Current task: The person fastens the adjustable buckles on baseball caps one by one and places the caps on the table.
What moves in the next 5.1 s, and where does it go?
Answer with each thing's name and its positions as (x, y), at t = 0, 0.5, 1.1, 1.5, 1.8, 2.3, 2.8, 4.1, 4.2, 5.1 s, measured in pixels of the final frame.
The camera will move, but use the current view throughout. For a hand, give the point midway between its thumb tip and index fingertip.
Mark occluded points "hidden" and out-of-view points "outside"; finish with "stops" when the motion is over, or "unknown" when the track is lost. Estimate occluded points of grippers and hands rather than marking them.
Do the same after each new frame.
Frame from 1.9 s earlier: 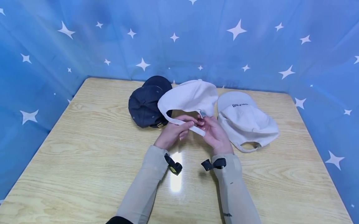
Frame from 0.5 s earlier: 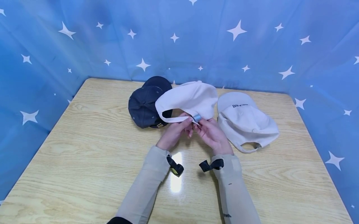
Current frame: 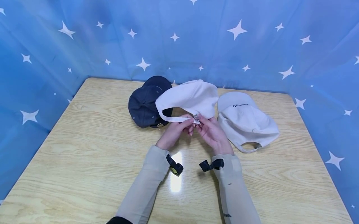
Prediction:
left hand: (199, 123) (195, 118) (194, 118) (194, 118) (193, 115) (194, 117) (195, 119) (193, 117) stops

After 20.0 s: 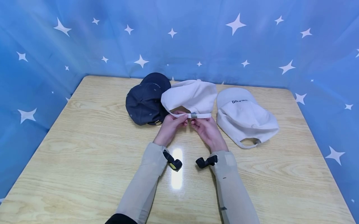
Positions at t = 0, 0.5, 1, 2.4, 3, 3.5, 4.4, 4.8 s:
left hand: (191, 115) (192, 116) (193, 116) (192, 116) (193, 116) (193, 116) (186, 110) (186, 111)
right hand: (200, 116) (198, 116) (197, 117) (196, 117) (197, 117) (197, 116) (210, 106) (217, 105)

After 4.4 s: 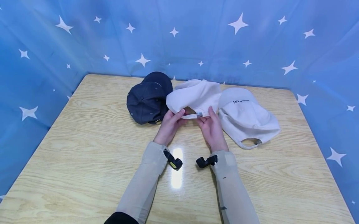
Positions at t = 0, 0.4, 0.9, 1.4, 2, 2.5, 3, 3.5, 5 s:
white baseball cap with black lettering: (194, 97) (195, 98) (197, 99) (194, 100) (188, 100) (192, 100) (191, 103) stops
navy baseball cap: (148, 98) (148, 98) (148, 98) (148, 98) (148, 98) (148, 98) (148, 98) (140, 98) (144, 98)
left hand: (188, 109) (187, 111) (190, 110) (181, 106) (176, 105) (180, 111) (174, 124) (145, 123) (153, 119)
right hand: (212, 106) (218, 105) (221, 105) (219, 104) (213, 105) (216, 104) (214, 105) stops

